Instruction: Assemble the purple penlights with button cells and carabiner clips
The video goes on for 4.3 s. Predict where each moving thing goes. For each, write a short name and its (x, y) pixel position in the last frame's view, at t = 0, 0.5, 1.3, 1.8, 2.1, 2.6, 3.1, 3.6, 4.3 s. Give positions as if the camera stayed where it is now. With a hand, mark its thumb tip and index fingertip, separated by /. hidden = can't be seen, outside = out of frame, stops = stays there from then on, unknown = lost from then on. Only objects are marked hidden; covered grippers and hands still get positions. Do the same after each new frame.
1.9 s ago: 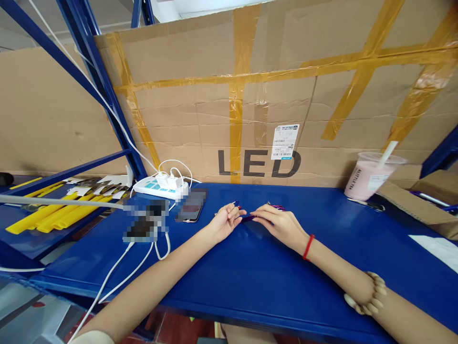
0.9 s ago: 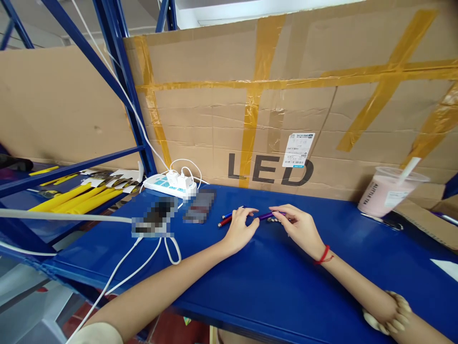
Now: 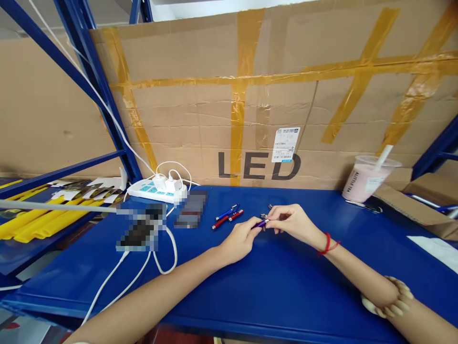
right hand: (264, 226)/(270, 226) (258, 221)/(265, 227) (267, 229)/(271, 230) (266, 232)/(271, 234) (266, 232)/(270, 234) (264, 226)/(270, 231) (263, 228)/(269, 234) (264, 229)/(268, 231) (261, 223)/(267, 239)

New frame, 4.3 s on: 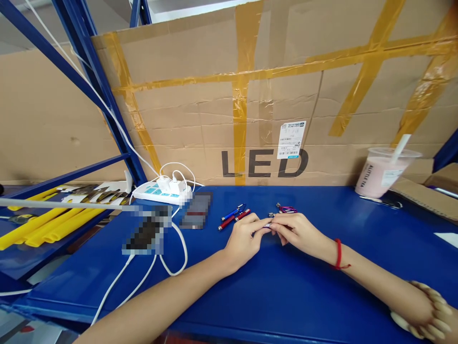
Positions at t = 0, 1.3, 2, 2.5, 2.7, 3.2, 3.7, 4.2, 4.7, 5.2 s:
silver end cap with carabiner clip: (269, 226) (266, 217) (266, 222) (264, 227) (263, 229) (263, 235) (267, 235) hidden hidden hidden
left hand: (267, 226)/(277, 223) (262, 218)/(267, 224) (262, 222)/(267, 228) (260, 215)/(262, 237) (260, 215)/(263, 236) (261, 217)/(263, 241) (265, 216)/(265, 245) (264, 219)/(266, 245) (265, 217)/(269, 235) (266, 219)/(272, 219)
right hand: (269, 222)/(276, 239) (271, 217)/(271, 223) (271, 222)/(267, 224) (268, 226)/(266, 228) (266, 230)/(265, 230) (265, 234)/(267, 236) (267, 230)/(272, 241) (263, 232)/(274, 250) (269, 216)/(279, 240) (268, 216)/(275, 236)

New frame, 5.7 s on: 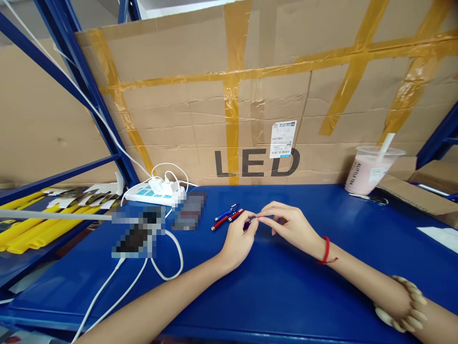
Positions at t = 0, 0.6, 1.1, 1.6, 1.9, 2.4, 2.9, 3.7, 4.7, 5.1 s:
purple penlight body: (250, 220) (251, 223) (254, 223) (256, 224) (259, 230) (262, 235) (259, 232) (256, 222) (256, 223) (261, 224)
silver end cap with carabiner clip: hidden hidden (260, 219) (263, 221) (266, 227) (269, 233) hidden hidden (263, 220) (266, 224)
left hand: (257, 218)/(261, 222) (260, 221)/(262, 225) (259, 224)/(262, 220) (260, 226)/(262, 225) (264, 233)/(262, 235) (267, 238)/(265, 241) (261, 234)/(260, 238) (257, 224)/(264, 221) (259, 222)/(264, 231) (262, 226)/(267, 233)
right hand: (260, 218)/(256, 221) (259, 217)/(260, 219) (260, 216)/(263, 220) (260, 219)/(268, 226) (264, 227)/(266, 228) (267, 234)/(271, 234) (263, 229)/(269, 238) (260, 219)/(268, 231) (277, 213)/(266, 219) (277, 214)/(270, 222)

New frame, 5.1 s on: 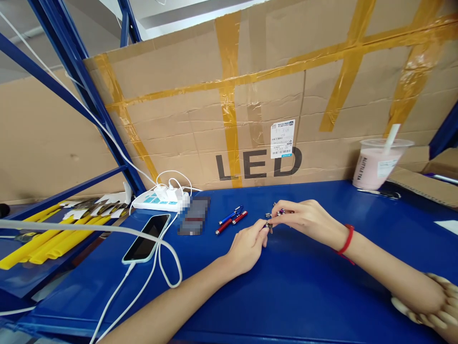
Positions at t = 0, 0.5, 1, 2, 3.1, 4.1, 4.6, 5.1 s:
purple penlight body: (265, 226) (263, 228) (265, 230) (263, 229) (257, 223) (256, 229) stops
left hand: (265, 228)/(271, 236) (267, 228)/(270, 231) (264, 230)/(271, 238) (264, 229)/(272, 236) (259, 222)/(267, 225) (264, 228)/(262, 233) (264, 228)/(262, 232) (266, 225)/(268, 222)
right hand: (279, 216)/(274, 224) (277, 219)/(274, 224) (273, 222)/(275, 229) (269, 225)/(272, 228) (267, 221)/(268, 221) stops

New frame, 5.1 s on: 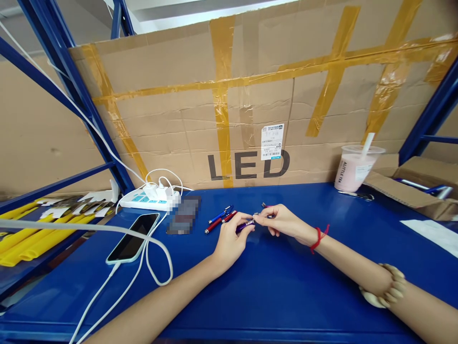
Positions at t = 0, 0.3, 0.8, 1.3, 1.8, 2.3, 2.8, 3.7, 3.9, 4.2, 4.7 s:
purple penlight body: (244, 226) (245, 224) (245, 221) (238, 220) (239, 221) (234, 218) (235, 217) (240, 222) (241, 223) (242, 226) (241, 227)
silver end cap with carabiner clip: (253, 221) (253, 219) (256, 217) (257, 232) (256, 226) (256, 226) (256, 226) (256, 226) (256, 226) hidden hidden
left hand: (253, 224)/(255, 221) (252, 222)/(256, 221) (251, 220)/(256, 217) (245, 216)/(245, 215) (247, 219)/(245, 217) (241, 213)/(242, 214) (241, 213)/(246, 215) (250, 220)/(253, 221) (251, 222)/(255, 222) (253, 224)/(257, 223) (259, 229)/(256, 229)
right hand: (250, 221)/(259, 227) (250, 219)/(259, 226) (256, 209)/(260, 217) (255, 237)/(253, 229) (255, 222)/(256, 223) (257, 212)/(254, 211) (250, 233)/(241, 219) (252, 214)/(247, 207) (251, 218)/(246, 209) (249, 220)/(243, 212) (247, 221)/(242, 216)

